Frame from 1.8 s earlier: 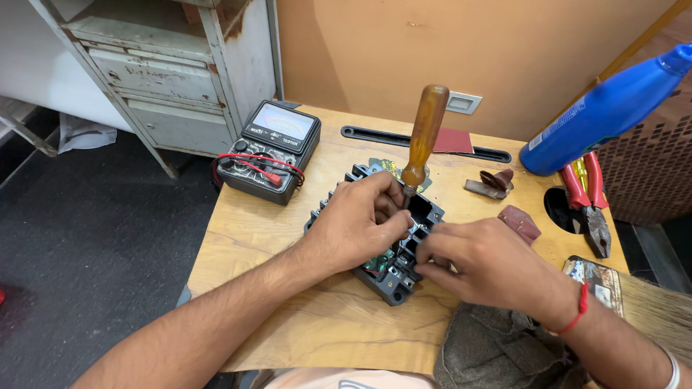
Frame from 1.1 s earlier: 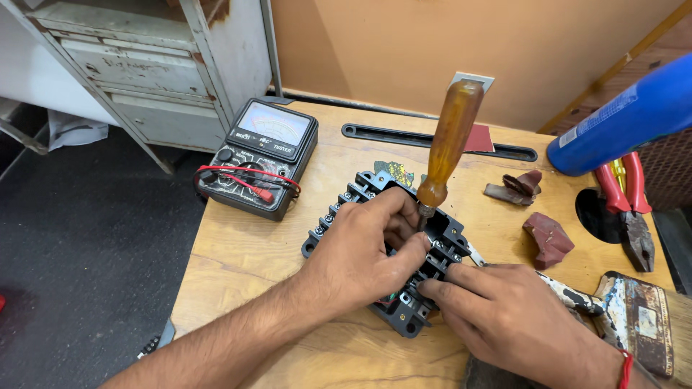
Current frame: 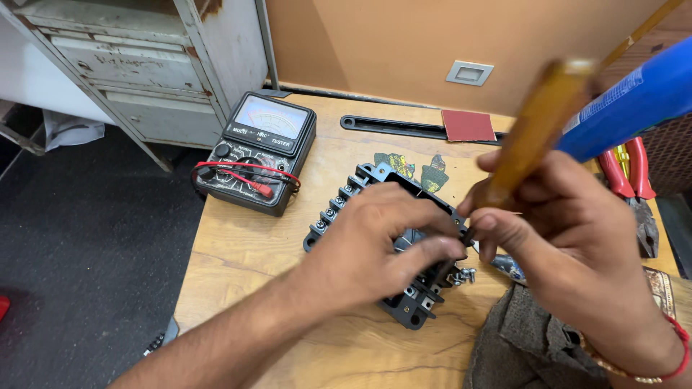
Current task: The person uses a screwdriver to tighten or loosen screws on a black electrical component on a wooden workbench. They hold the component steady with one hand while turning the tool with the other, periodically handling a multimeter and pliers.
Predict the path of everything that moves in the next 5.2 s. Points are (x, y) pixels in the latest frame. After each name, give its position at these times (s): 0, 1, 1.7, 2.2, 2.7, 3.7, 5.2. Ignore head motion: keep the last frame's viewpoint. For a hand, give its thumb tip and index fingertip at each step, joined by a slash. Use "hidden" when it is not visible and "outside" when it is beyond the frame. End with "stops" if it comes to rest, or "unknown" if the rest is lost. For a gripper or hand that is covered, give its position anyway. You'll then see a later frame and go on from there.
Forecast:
amber-handled screwdriver: (517, 162) (471, 206) (536, 265) (552, 301) (569, 302) (559, 280) (571, 291)
left hand: (458, 252)/(449, 243) (390, 303)/(399, 268) (390, 299)/(399, 265) (392, 299)/(400, 269) (395, 281)/(397, 275) (397, 283)/(402, 276) (400, 292)/(397, 277)
right hand: (486, 214)/(484, 157) (452, 253)/(450, 201) (481, 290)/(510, 249) (484, 307)/(528, 267) (512, 302)/(556, 266) (491, 303)/(522, 256) (512, 305)/(549, 255)

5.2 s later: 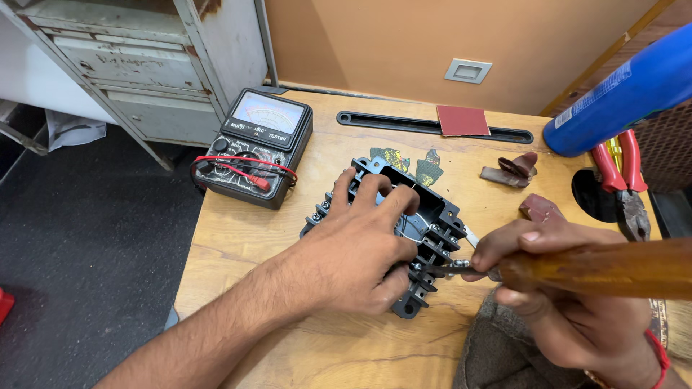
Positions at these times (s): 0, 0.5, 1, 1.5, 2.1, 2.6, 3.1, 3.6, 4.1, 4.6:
amber-handled screwdriver: (557, 270) (580, 267) (562, 268) (575, 267) (576, 254) (584, 256) (651, 270) (605, 268) (539, 237) (473, 225)
black electrical terminal housing: (386, 237) (386, 235) (385, 237) (388, 242) (391, 243) (393, 244) (394, 249) (393, 249) (389, 248) (384, 245)
left hand: (395, 279)/(392, 265) (403, 282)/(392, 273) (399, 281)/(392, 271) (408, 288)/(400, 277) (410, 291)/(405, 281) (421, 286)/(411, 275) (424, 285)/(409, 279) (411, 293)/(409, 277) (408, 291)/(407, 264) (403, 288)/(405, 254)
right hand: (501, 287)/(535, 236) (524, 281)/(560, 230) (505, 280)/(537, 236) (516, 289)/(550, 233) (513, 274)/(555, 228) (518, 270)/(563, 226) (598, 269)/(657, 234) (524, 282)/(581, 242) (472, 259)/(534, 220) (424, 247)/(493, 192)

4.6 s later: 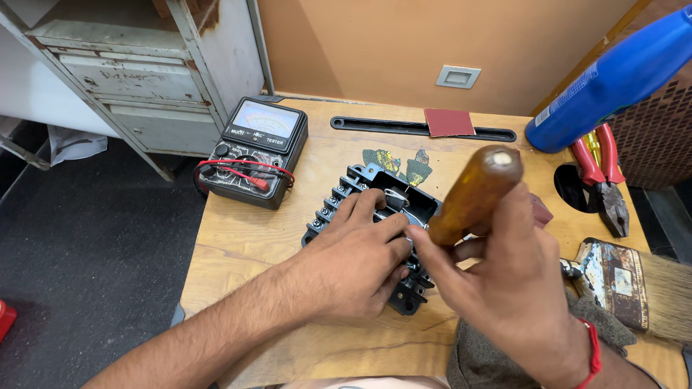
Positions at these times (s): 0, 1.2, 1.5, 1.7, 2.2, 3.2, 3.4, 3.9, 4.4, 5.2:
amber-handled screwdriver: (460, 213) (556, 253) (559, 260) (558, 255) (554, 242) (604, 258) (605, 258) (586, 261) (590, 265) (594, 270)
left hand: (399, 277)/(400, 246) (401, 271)/(396, 256) (406, 276)/(392, 263) (414, 281)/(396, 257) (419, 280)/(394, 261) (407, 272)/(398, 245) (411, 271)/(398, 247) (392, 269)/(390, 249) (400, 271)/(408, 265) (386, 288)/(395, 260)
right hand: (417, 235)/(476, 182) (504, 255)/(544, 232) (505, 261)/(548, 237) (503, 257)/(548, 235) (499, 245)/(539, 224) (555, 258)/(603, 235) (549, 261)/(596, 238) (534, 267)/(573, 247) (531, 271)/(575, 247) (542, 268)/(602, 247)

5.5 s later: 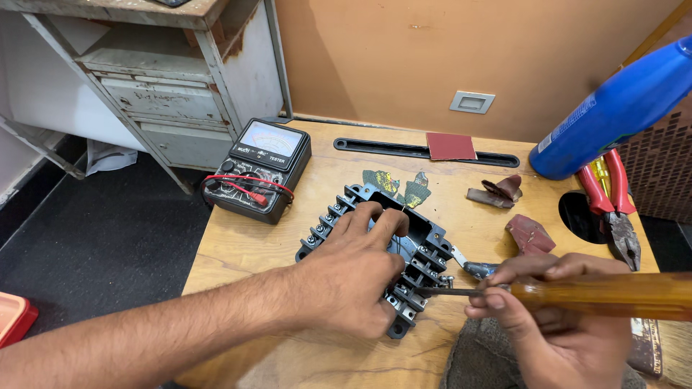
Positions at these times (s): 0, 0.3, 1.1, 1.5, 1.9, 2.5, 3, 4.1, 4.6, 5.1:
amber-handled screwdriver: (562, 295) (526, 275) (483, 243) (525, 306) (541, 311) (544, 301) (651, 281) (568, 318) (579, 315) (560, 293)
black electrical terminal housing: (376, 259) (375, 257) (373, 258) (374, 258) (376, 259) (379, 262) (379, 256) (378, 256) (374, 255) (357, 250)
small metal terminal plate: hidden hidden hidden hidden hidden hidden hidden (413, 299) (415, 293) (407, 282)
small metal terminal plate: (407, 313) (407, 313) (407, 313) (407, 313) (407, 313) (407, 313) (411, 316) (409, 310) (408, 308) (403, 297)
left hand: (375, 307)/(375, 276) (381, 308)/(377, 271) (370, 304)/(376, 275) (380, 291)/(374, 285) (383, 281)/(387, 280) (411, 295)/(396, 285) (445, 269)/(439, 254) (404, 325)/(395, 285) (397, 345)/(396, 282) (409, 327)/(384, 270)
right hand: (499, 289)/(559, 272) (468, 282)/(521, 255) (426, 254)/(466, 231) (460, 287)/(526, 281) (488, 290)/(543, 286) (494, 289)/(536, 275) (612, 266)/(661, 270) (508, 299)/(566, 291) (514, 291)/(577, 287) (495, 280)/(552, 271)

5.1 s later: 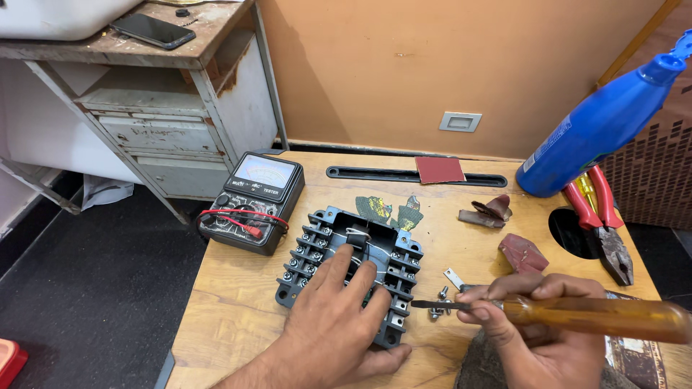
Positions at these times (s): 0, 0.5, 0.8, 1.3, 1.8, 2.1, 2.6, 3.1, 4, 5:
amber-handled screwdriver: (546, 313) (573, 308) (509, 261) (463, 265) (505, 209) (559, 231) (568, 290) (546, 298) (413, 240) (426, 322)
small metal terminal plate: (400, 307) (409, 310) (409, 310) (428, 306) (461, 262) stops
left hand: (404, 353)/(377, 296) (403, 356)/(384, 300) (402, 356)/(384, 301) (406, 357)/(383, 300) (379, 356)/(377, 311) (371, 357)/(374, 313) (371, 355)/(375, 318) (371, 358)/(376, 317) (371, 359)/(375, 316) (371, 357)/(374, 310)
right hand: (484, 302)/(537, 292) (520, 300)/(577, 289) (479, 299)/(489, 255) (436, 305)/(444, 266) (474, 238)/(499, 204) (565, 216)/(539, 240) (587, 279)/(548, 277) (563, 298)/(535, 278) (380, 251)/(394, 251) (418, 337)/(428, 315)

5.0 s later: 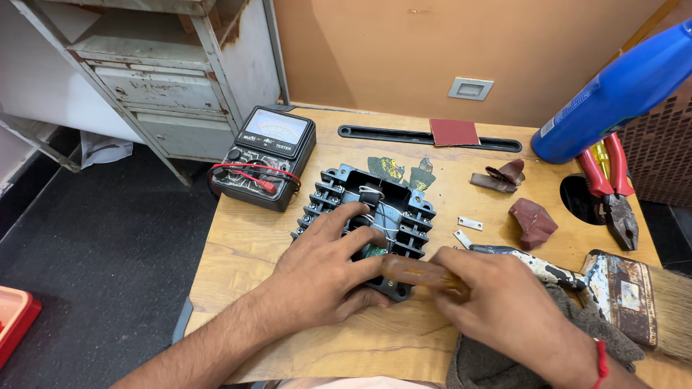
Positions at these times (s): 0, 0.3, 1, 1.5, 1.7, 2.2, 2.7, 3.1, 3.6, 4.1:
amber-handled screwdriver: (438, 278) (485, 220) (551, 215) (556, 176) (541, 166) (559, 161) (567, 170) (526, 163) (519, 154) (470, 136)
left hand: (384, 309)/(388, 266) (385, 312)/(380, 256) (383, 309)/(381, 246) (419, 304)/(397, 189) (424, 308)/(408, 184) (408, 296)/(398, 199) (409, 295)/(393, 210) stops
right hand: (430, 292)/(441, 272) (475, 248)/(480, 234) (536, 218)/(510, 204) (555, 164)/(547, 163) (518, 156)/(498, 148) outside/(579, 169) outside/(585, 173) (612, 98)/(532, 157) (554, 98)/(560, 102) (430, 118)/(453, 128)

